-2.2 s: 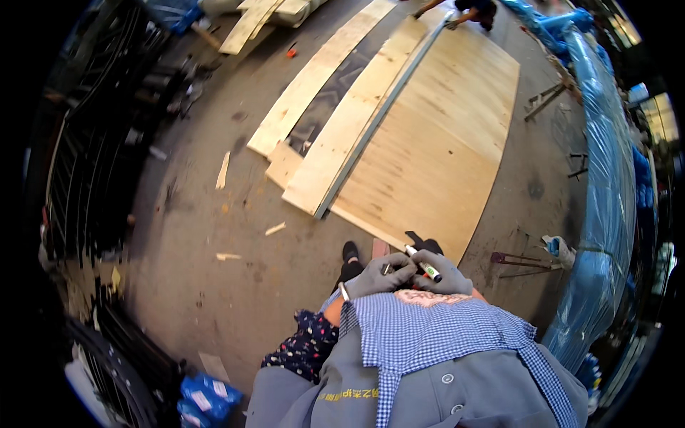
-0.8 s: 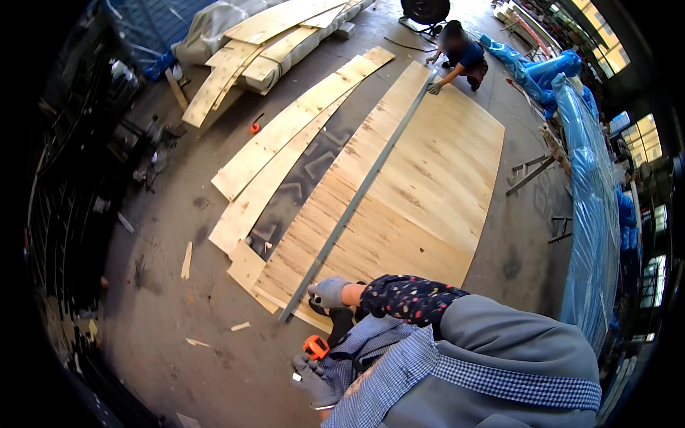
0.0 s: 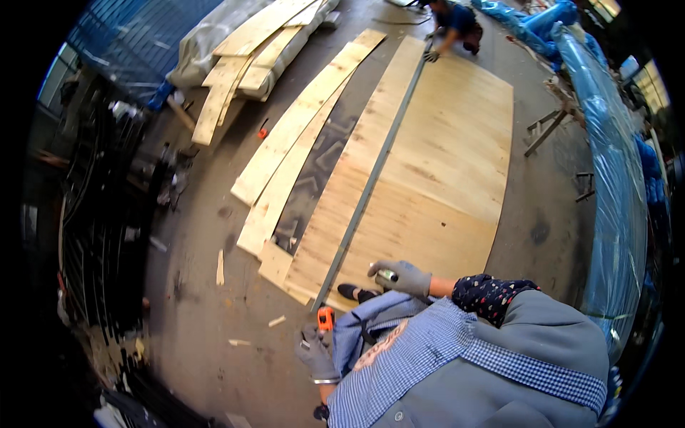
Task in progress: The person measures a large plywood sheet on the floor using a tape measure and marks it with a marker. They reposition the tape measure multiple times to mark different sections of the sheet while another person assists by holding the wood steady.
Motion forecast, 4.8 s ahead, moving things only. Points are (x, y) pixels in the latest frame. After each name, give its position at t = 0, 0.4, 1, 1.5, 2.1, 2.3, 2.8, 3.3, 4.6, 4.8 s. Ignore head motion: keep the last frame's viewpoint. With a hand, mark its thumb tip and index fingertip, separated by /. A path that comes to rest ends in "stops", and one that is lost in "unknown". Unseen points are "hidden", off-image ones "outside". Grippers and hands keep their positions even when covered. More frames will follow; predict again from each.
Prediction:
white marker pen: (384, 274) (394, 258) (394, 262) (483, 306) (596, 327) (609, 328) (614, 332) (599, 305) (594, 330) (595, 326)
orange tape measure: (325, 319) (348, 286) (392, 283) (464, 312) (591, 317) (604, 324) (613, 342) stops
black marker cap: (305, 345) (325, 311) (345, 328) hidden hidden hidden (564, 295) (580, 305) hidden hidden
left hand: (307, 325)/(314, 332) (335, 287)/(341, 293) (375, 300)/(376, 300) (416, 301)/(413, 288) (461, 295)/(461, 301) (515, 290)/(513, 297) (569, 282)/(569, 284) (572, 314)/(591, 286) (598, 324)/(602, 311) (604, 316)/(605, 305)
right hand: (378, 280)/(372, 274) (386, 266)/(373, 253) (395, 274)/(375, 257) (477, 301)/(466, 294) (597, 315)/(597, 318) (610, 321)/(611, 326) (612, 327)/(616, 322) (599, 305)/(596, 302) (589, 332)/(586, 329) (590, 327)/(586, 323)

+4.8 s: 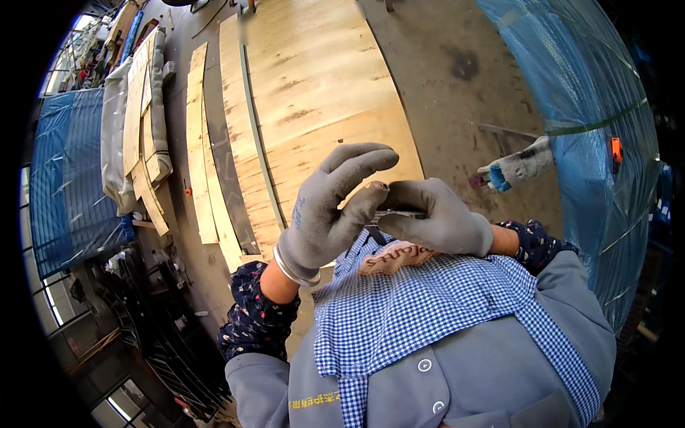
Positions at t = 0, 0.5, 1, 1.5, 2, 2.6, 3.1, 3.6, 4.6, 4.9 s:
white marker pen: (397, 214) (387, 227) hidden hidden hidden hidden hidden hidden hidden hidden
yellow and black utility knife: hidden hidden hidden hidden hidden hidden hidden hidden (188, 221) (200, 177)
left hand: (383, 191)/(389, 157) (370, 220)/(367, 210) (352, 202)/(352, 200) (354, 204)/(355, 202) (369, 205)/(370, 201) (365, 210)/(365, 208) (359, 204)/(360, 200) (352, 207)/(351, 203) (243, 232)/(243, 230) (228, 239)/(233, 236)
right hand: (383, 221)/(373, 215) (393, 227)/(388, 220) (370, 225)/(374, 220) (366, 228)/(358, 223) (384, 232)/(377, 227) (383, 236)/(374, 230) (378, 235)/(370, 232) (374, 228)/(373, 225) (177, 211)/(180, 207) (189, 175)/(196, 176)

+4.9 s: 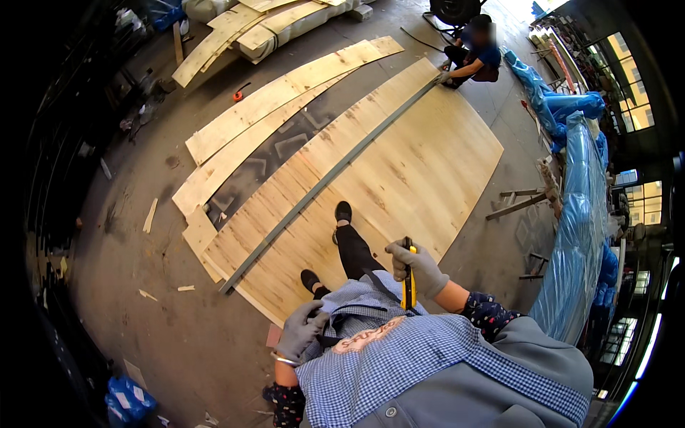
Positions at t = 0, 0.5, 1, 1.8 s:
yellow and black utility knife: (408, 275) (364, 191) (360, 184) (356, 175)
long grey metal straightedge: (334, 171) (334, 171) (334, 171) (304, 222)
left hand: (326, 314)/(320, 304) (270, 287)/(270, 288) (256, 265)/(258, 271) (240, 267)/(245, 271)
right hand: (395, 245)/(392, 251) (344, 186)/(345, 189) (346, 179)/(352, 182) (341, 164)/(348, 169)

